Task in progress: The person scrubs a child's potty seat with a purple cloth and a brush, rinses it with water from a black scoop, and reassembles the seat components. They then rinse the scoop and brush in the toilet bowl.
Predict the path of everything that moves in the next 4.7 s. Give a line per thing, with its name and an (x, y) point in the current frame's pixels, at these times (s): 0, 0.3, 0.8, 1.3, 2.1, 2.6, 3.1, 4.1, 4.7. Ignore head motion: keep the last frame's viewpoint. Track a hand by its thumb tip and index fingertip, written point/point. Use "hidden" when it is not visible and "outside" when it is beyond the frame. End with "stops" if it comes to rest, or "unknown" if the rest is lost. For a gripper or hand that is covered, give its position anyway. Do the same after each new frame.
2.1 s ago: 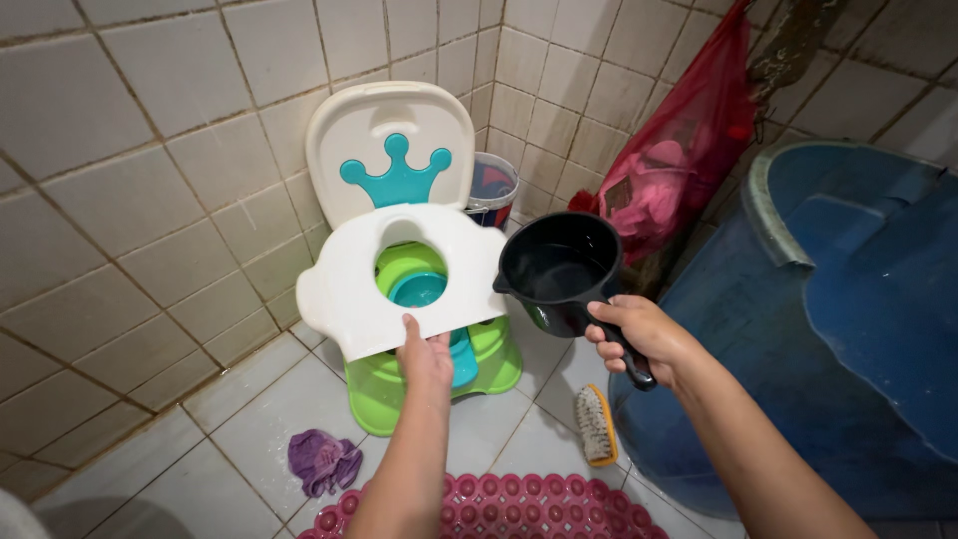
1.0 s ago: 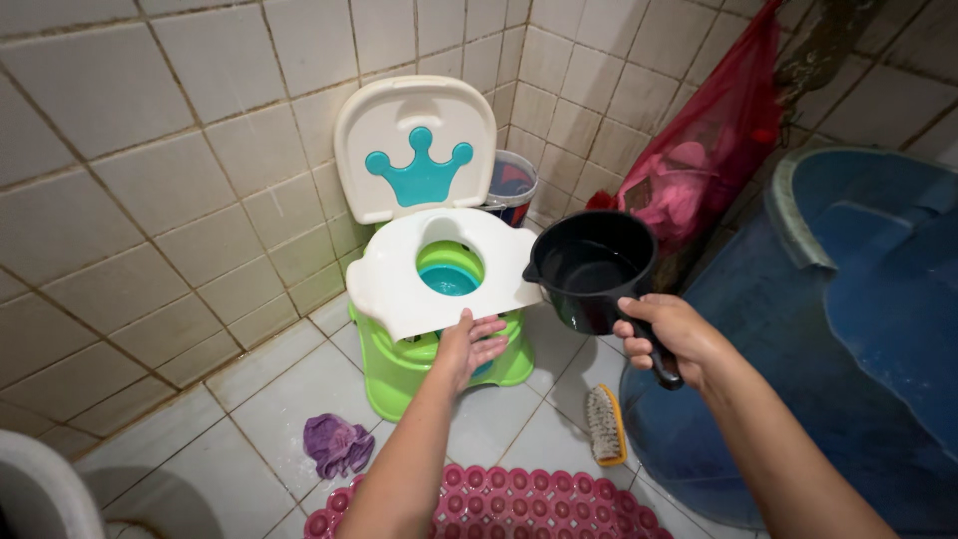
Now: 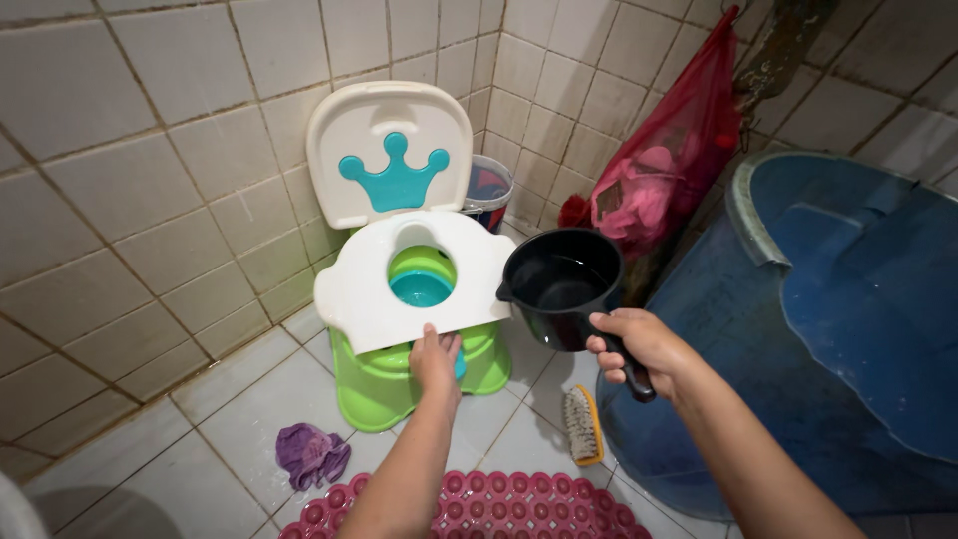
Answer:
black water scoop: (564, 284) (562, 279) (579, 273) (592, 274) (585, 278) stops
white potty seat: (418, 279) (422, 279) (418, 275) (418, 280) (426, 270) (423, 280) (416, 266) (428, 294) (428, 298)
left hand: (427, 326)/(438, 322) (446, 327)/(461, 330) (432, 329)/(450, 289) (427, 331)/(453, 288) (420, 325)/(457, 287) (424, 335)/(457, 294) (412, 326)/(449, 289) (420, 292)/(410, 241) (396, 302)/(387, 239)
right hand: (598, 316)/(606, 324) (596, 312)/(602, 320) (608, 306)/(615, 314) (624, 312)/(632, 320) (613, 319)/(620, 327) (615, 320)/(623, 328) (615, 321)/(625, 330) (605, 315)/(611, 323) (609, 314)/(613, 322)

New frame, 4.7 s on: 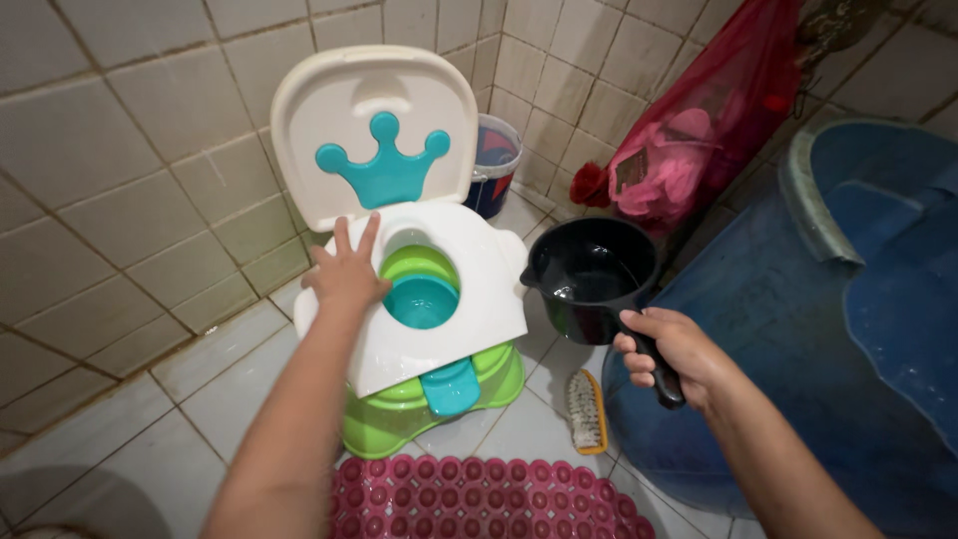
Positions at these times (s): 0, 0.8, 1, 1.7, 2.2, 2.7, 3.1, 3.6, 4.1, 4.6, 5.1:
black water scoop: (593, 275) (584, 279) (579, 254) (581, 247) (578, 240) (576, 219) (602, 207) (607, 251) (567, 301) (560, 337) (560, 337)
white potty seat: (418, 290) (404, 290) (408, 287) (414, 291) (406, 297) (412, 283) (395, 279) (404, 284) (396, 303) (405, 301) (386, 306)
green potty base: (427, 392) (427, 392) (427, 392) (427, 392) (427, 392) (427, 392) (427, 392) (427, 392) (427, 392) (427, 392) (364, 424)
left hand: (384, 289)/(373, 218) (385, 247)/(382, 217) (393, 247)/(388, 209) (309, 189)/(269, 144) (454, 293)/(434, 276) (471, 296)/(451, 305) (453, 314)/(425, 328) (455, 319)/(428, 340) (433, 319)/(418, 327) (278, 272)/(288, 286) (292, 366)/(298, 346)
right hand: (624, 314)/(628, 323) (621, 319)/(628, 328) (607, 310)/(617, 321) (608, 296)/(612, 307) (595, 305)/(603, 308) (590, 296)/(595, 300) (608, 281)/(619, 293) (621, 294)/(627, 306) (568, 334)/(576, 349) (541, 362)/(568, 331) (404, 395)/(400, 349)

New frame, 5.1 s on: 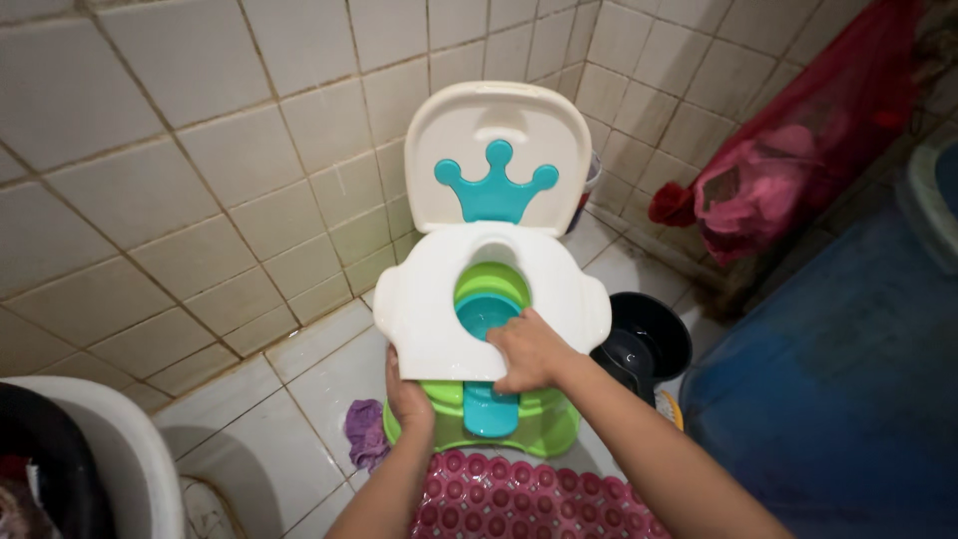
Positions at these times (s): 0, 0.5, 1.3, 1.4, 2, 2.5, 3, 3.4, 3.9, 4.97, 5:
white potty seat: (489, 302) (507, 316) (750, 191) (799, 189) (744, 223) (537, 281) (550, 275) (763, 189) (752, 218) (686, 162) (683, 162)
green potty base: (482, 404) (491, 419) (528, 365) (528, 365) (528, 365) (528, 365) (528, 365) (533, 366) (540, 327) (551, 341) (551, 336)
cream potty lid with teal crown: (498, 160) (545, 178) (557, 173) (567, 177) (538, 295) (506, 357) (491, 358) (534, 264) (541, 191) (517, 192) (520, 194)
teal potty bowl: (486, 316) (504, 327) (608, 322) stops
left hand: (393, 355)/(396, 337) (404, 350)/(410, 338) (502, 201)/(475, 169) (549, 167)/(536, 116) (504, 350)/(526, 305) (421, 304)/(410, 281) (432, 330)/(415, 330) (434, 234)/(461, 234) (480, 138)/(481, 147) (459, 157)/(426, 155) (460, 166)/(424, 157)
right hand: (500, 388)/(496, 346) (503, 394)/(507, 358) (681, 235)/(684, 227) (725, 231)/(722, 229) (669, 282)/(672, 250) (498, 355)/(513, 319) (504, 336)/(523, 300) (679, 243)/(697, 228) (690, 297)/(705, 283) (569, 246)/(616, 197) (568, 240)/(615, 195)

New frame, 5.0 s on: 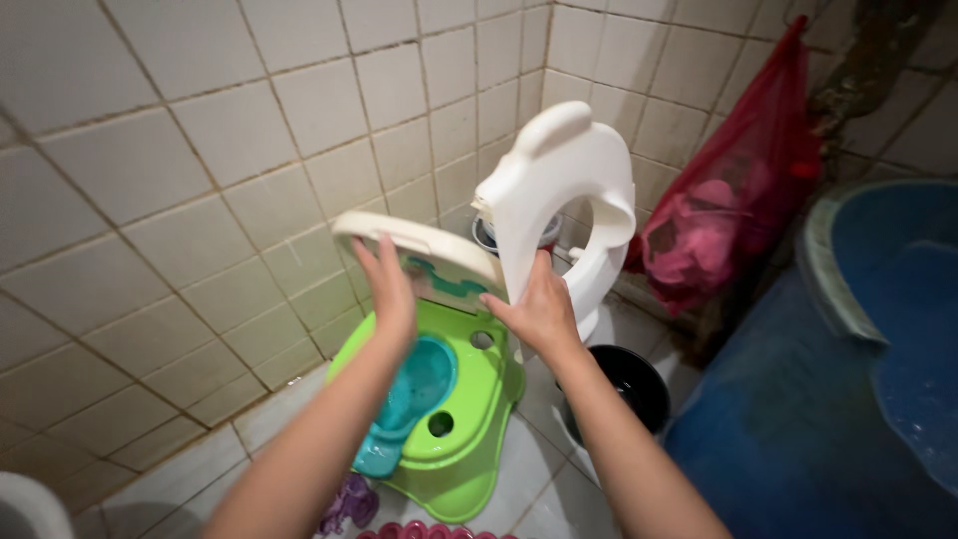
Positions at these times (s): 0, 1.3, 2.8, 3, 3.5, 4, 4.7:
white potty seat: (563, 225) (391, 337) (336, 397) (308, 397) (221, 419) (155, 355) (165, 342)
green potty base: (434, 401) (276, 476) stops
cream potty lid with teal crown: (425, 262) (405, 245) stops
teal potty bowl: (415, 385) (415, 385) (415, 385) (415, 385) (415, 385) (315, 426) (323, 404)
left hand: (383, 237)/(355, 230) (333, 301)/(386, 304) (347, 402)/(315, 383) (355, 400)/(333, 369) (364, 346)/(340, 341) (341, 380)/(324, 287) (322, 363)/(291, 279)
right hand: (482, 300)/(525, 254) (589, 359)/(570, 347) (488, 376)/(515, 348) (492, 363)/(504, 368) (500, 322)/(490, 335) (399, 372)/(405, 368) (448, 373)/(446, 334)

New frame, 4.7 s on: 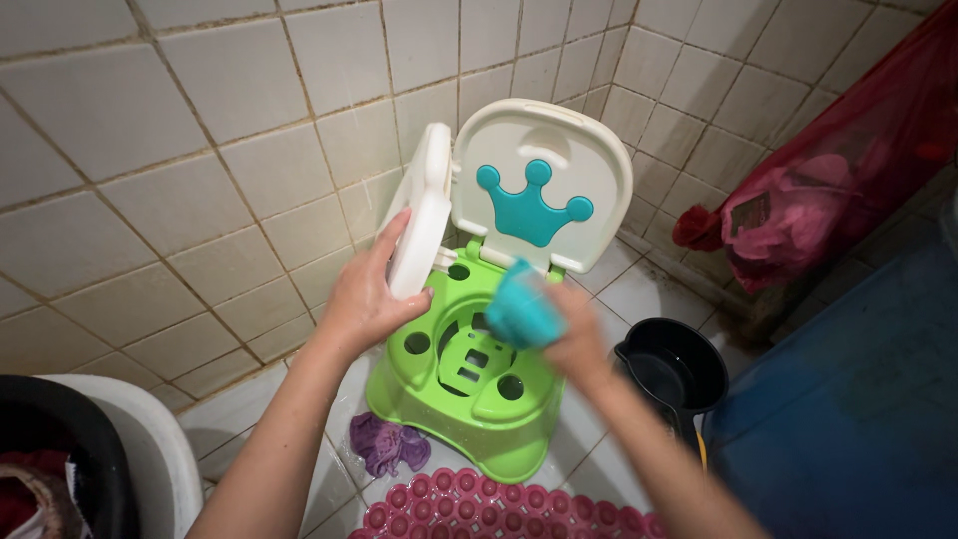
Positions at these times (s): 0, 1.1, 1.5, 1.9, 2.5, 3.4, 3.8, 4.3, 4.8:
black water scoop: (672, 368) (672, 368) (672, 368) (672, 368) (672, 368) (672, 368) (672, 368) (672, 368) (711, 331)
white potty seat: (419, 214) (431, 273) (476, 310) (488, 309) (480, 332) (545, 342) stops
green potty base: (473, 364) (473, 364) (473, 364) (473, 364) (473, 364) (503, 407) (499, 404) (527, 367) (547, 373)
cream potty lid with teal crown: (540, 184) (540, 184) (540, 184) (540, 184) (540, 184) (542, 183) (492, 305) (544, 288) (544, 288)
teal potty bowl: (522, 308) (473, 352) (515, 362) stops
left hand: (426, 296)/(402, 208) (445, 353)/(467, 272) (480, 406)/(530, 341) (520, 384)/(539, 329) (456, 358)/(451, 341) (431, 357)/(410, 339) (381, 338)/(396, 346) (458, 311)/(436, 310) (468, 273)/(474, 274)
right hand: (532, 324)/(536, 285) (456, 399)/(444, 359) (578, 341)/(569, 339) (588, 320)/(575, 331) (572, 334)/(564, 342) (613, 209)/(623, 201) (572, 348)/(570, 313) (652, 400)/(697, 380) (676, 397)/(674, 372)

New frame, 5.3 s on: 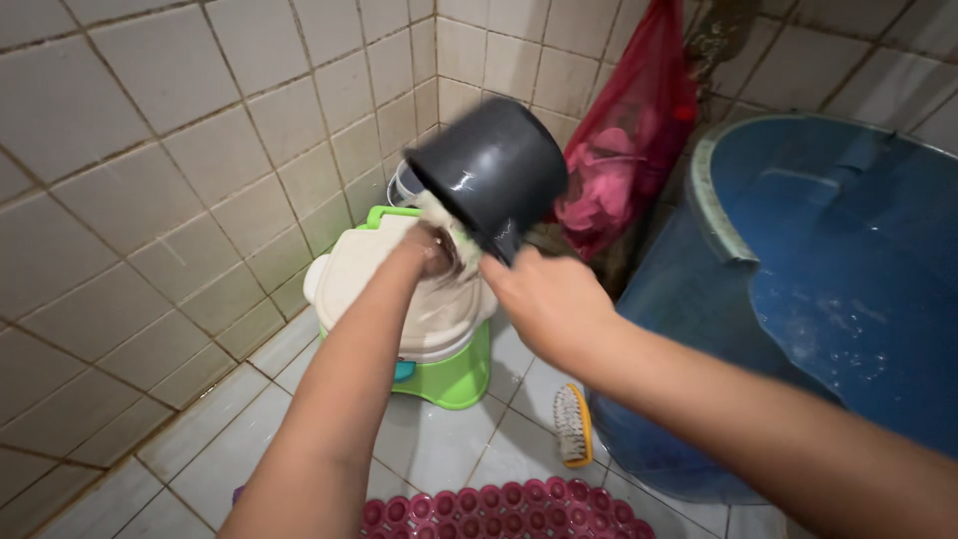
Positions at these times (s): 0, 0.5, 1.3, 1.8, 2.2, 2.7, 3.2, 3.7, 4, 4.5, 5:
black water scoop: (491, 169) (888, 89) (818, 266) (824, 276) (723, 261) (489, 226) (403, 333) (271, 527) outside outside outside
left hand: (442, 257)/(437, 252) (503, 250)/(499, 252) (487, 386)/(490, 366) (496, 386)/(510, 378) (464, 231)/(463, 238) (398, 274)/(395, 271) (352, 318)/(378, 330) (232, 507)/(232, 502) (241, 499)/(236, 490) outside outside
right hand: (528, 299)/(495, 267) (926, 232)/(905, 165) (805, 351)/(779, 322) (888, 300)/(883, 296) unknown

